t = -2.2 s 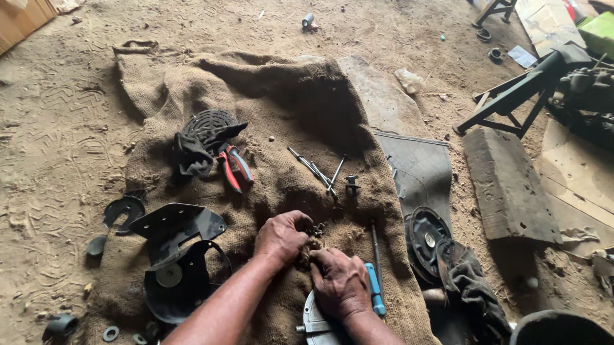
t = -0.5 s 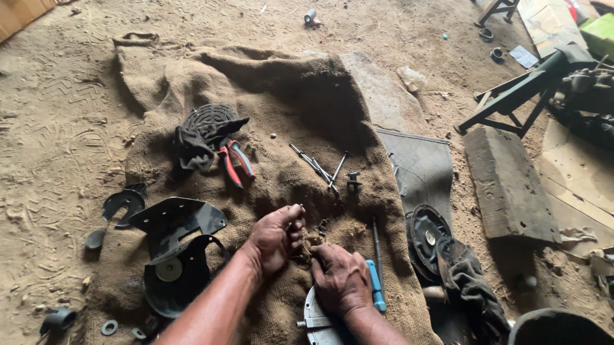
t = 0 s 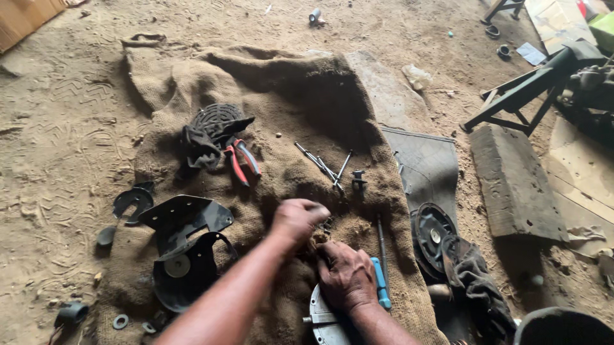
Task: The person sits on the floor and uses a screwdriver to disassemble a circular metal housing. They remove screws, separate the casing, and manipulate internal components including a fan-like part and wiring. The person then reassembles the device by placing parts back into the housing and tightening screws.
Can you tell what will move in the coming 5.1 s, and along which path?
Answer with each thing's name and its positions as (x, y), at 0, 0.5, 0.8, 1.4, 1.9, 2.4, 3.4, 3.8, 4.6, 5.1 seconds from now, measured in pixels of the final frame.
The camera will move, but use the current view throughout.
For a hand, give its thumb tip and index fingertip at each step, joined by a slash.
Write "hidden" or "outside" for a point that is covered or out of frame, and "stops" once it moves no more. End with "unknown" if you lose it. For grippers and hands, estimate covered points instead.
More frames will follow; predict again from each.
bunch of small screws: (321, 220) (323, 221) (315, 216) (302, 209) (297, 218) (299, 215) (299, 216) (318, 211) (333, 232) (333, 232)
left hand: (324, 210)/(320, 208) (328, 232)/(322, 225) (329, 234)/(324, 223) (301, 200)/(302, 209) (287, 204)/(308, 201) (297, 217)/(308, 203) (288, 206)/(307, 202) (324, 186)/(331, 197) outside outside
right hand: (319, 259)/(320, 253) (320, 262)/(323, 255) (320, 262)/(323, 256) (317, 258)/(317, 250) (317, 258)/(317, 250) (316, 258)/(318, 250) (316, 257)/(317, 250) (318, 260)/(316, 251) (328, 271)/(333, 256) outside

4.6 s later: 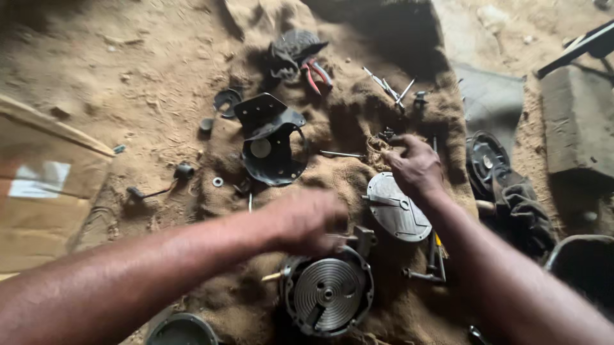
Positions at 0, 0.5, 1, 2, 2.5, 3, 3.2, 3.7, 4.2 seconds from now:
spiral-grooved metal disc: (326, 293) (338, 307) (286, 254) (228, 271) (227, 283) (230, 288) (228, 292) (229, 305) (222, 303)
left hand: (338, 243)/(336, 222) (321, 282)/(341, 249) (279, 212)/(277, 197) (235, 240)/(231, 215) (233, 247)/(233, 228) (235, 247)/(232, 230) (235, 249)/(233, 230) (238, 256)/(237, 236) (233, 252)/(232, 233)
right hand: (383, 155)/(387, 149) (416, 265)/(415, 249) (383, 279)/(387, 268) (346, 306)/(349, 296) (345, 308)/(349, 298) (344, 308)/(347, 299) (342, 309)/(345, 300) (334, 306)/(339, 298) (332, 309)/(340, 306)

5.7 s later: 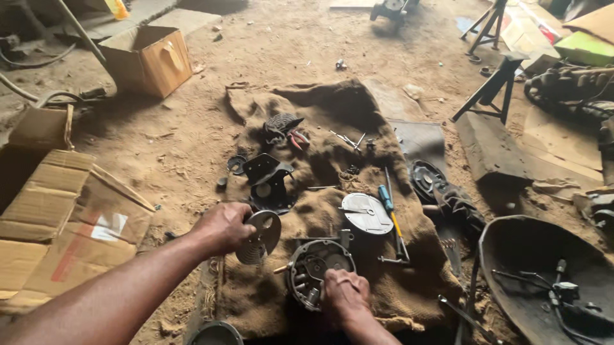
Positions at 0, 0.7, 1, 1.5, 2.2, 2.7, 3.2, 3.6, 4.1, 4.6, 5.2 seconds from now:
spiral-grooved metal disc: (258, 237) (270, 206) (283, 219) (278, 228) stops
circular metal housing: (320, 273) (320, 273) (320, 273) (320, 254) (345, 268) (329, 265) (335, 262) (337, 269) (340, 262) stops
left hand: (253, 224)/(250, 218) (268, 207)/(255, 204) (283, 223)/(271, 230) (295, 256)/(291, 270) (344, 270)/(336, 255) (346, 264)/(343, 257) (348, 265)/(346, 258) (348, 271)/(349, 262) (348, 268)/(350, 256) (345, 266)/(350, 263) (348, 269)/(350, 262)
right hand: (325, 282)/(332, 287) (322, 287)/(333, 286) (371, 268)/(367, 289) (356, 242)/(349, 250) (377, 261)/(359, 256) (370, 270)/(361, 267) (363, 269)/(360, 265) (361, 266)/(358, 261) (365, 274)/(363, 269) stops

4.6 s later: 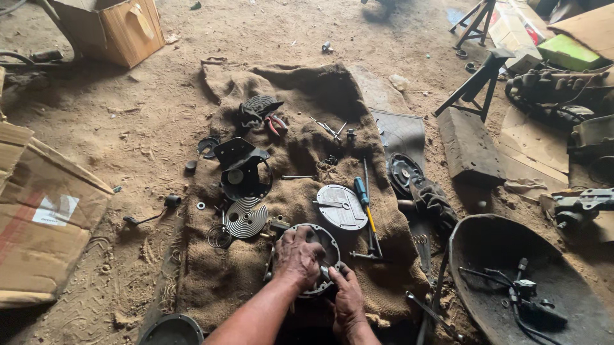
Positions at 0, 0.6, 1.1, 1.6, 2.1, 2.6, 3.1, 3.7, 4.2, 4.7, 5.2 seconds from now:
circular metal housing: (306, 260) (307, 259) (307, 259) (309, 260) (314, 261) (313, 262) (311, 253) (323, 258) (316, 259) (317, 255) (318, 264)
left hand: (315, 259)/(320, 257) (317, 263)/(320, 256) (318, 262)/(320, 249) (318, 260)/(321, 252) (324, 264)/(323, 251) (324, 265)/(324, 250) (319, 253)/(323, 248) (324, 272)/(331, 246) (309, 285)/(320, 248) (322, 257)/(325, 239) (318, 286)/(292, 232)
right hand: (333, 269)/(335, 263) (331, 271)/(334, 263) (332, 270)/(336, 263) (331, 272)/(335, 264) (335, 273)/(339, 268) (359, 236)/(354, 236) (397, 219)/(396, 219) (486, 309)/(488, 297) (508, 325)/(513, 326) (524, 288)/(522, 299) (579, 270)/(547, 277)

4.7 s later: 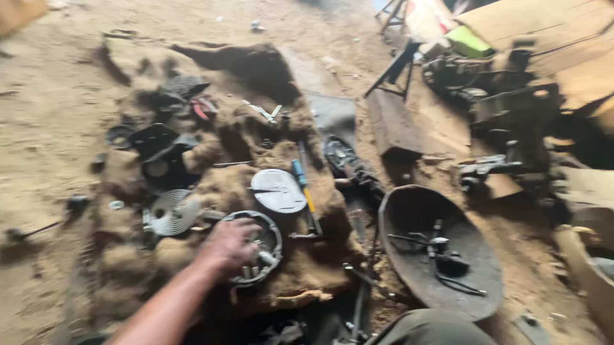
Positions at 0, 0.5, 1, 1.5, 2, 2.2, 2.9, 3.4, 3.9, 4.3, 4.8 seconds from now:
T-handle socket wrench: hidden (454, 290) (389, 171) (315, 187) (270, 207) (284, 200) (288, 204) (274, 217) (279, 215) (258, 234) (250, 215)
left hand: (256, 247)/(259, 228) (254, 276)/(222, 225) (247, 293)/(193, 252) (241, 296)/(196, 250) (235, 297)/(197, 249) (236, 297)/(198, 250) (233, 294)/(195, 248) (233, 297)/(195, 250) (233, 298)/(194, 251) (234, 296)/(196, 249) (227, 298)/(195, 247)
right hand: (432, 249)/(431, 258) (469, 229)/(448, 238) (384, 140)/(379, 146) (298, 150)/(297, 167) (256, 176)/(266, 197) (261, 174)/(265, 195) (272, 163)/(281, 183) (261, 185)/(270, 206) (277, 181)/(270, 202) (227, 241)/(217, 225) (241, 222)/(229, 204)

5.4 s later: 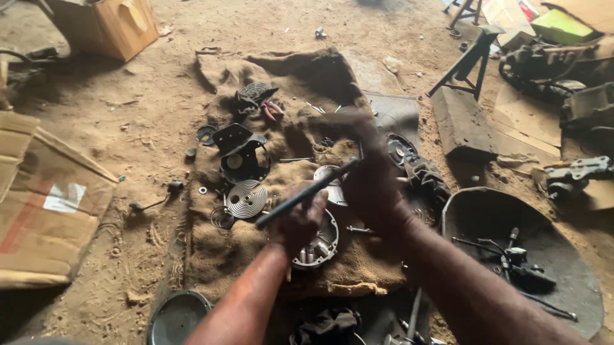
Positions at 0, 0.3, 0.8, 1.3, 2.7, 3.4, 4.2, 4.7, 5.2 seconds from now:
T-handle socket wrench: (307, 195) (302, 188) (316, 205) (302, 205) (296, 203) (298, 206) (291, 201) stops
left hand: (324, 198)/(320, 193) (316, 208)/(305, 207) (312, 224)/(309, 224) (306, 228)/(300, 224) (302, 222)/(286, 226) (304, 225)/(291, 222) (302, 224)/(294, 223) stops
right hand: (337, 157)/(335, 128) (341, 220)/(338, 224) (316, 233)/(316, 230) (317, 236)/(322, 235) (316, 229)/(322, 231) (325, 235)/(326, 233) (318, 233)/(322, 231) (319, 231)/(325, 232) (334, 222)/(336, 218)

